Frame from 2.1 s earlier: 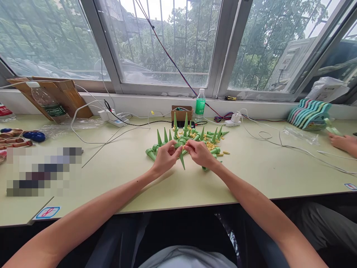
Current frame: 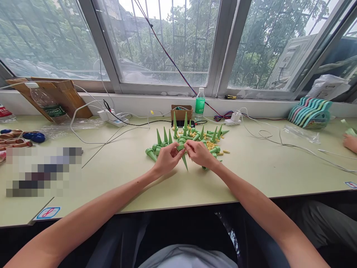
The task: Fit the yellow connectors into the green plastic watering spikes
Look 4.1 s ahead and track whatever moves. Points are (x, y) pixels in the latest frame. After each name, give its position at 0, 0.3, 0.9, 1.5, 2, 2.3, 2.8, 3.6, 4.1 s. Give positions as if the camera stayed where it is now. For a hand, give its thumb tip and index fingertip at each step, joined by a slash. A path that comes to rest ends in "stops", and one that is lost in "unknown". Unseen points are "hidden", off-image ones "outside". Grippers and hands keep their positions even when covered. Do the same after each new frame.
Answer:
right hand: (185, 146)/(190, 152) (185, 145)/(187, 151) (185, 146)/(187, 152) (188, 151)/(190, 156) (189, 153)/(190, 157) (189, 153)/(190, 157) (189, 153)/(190, 157) (188, 152)/(190, 157) (188, 150)/(190, 156)

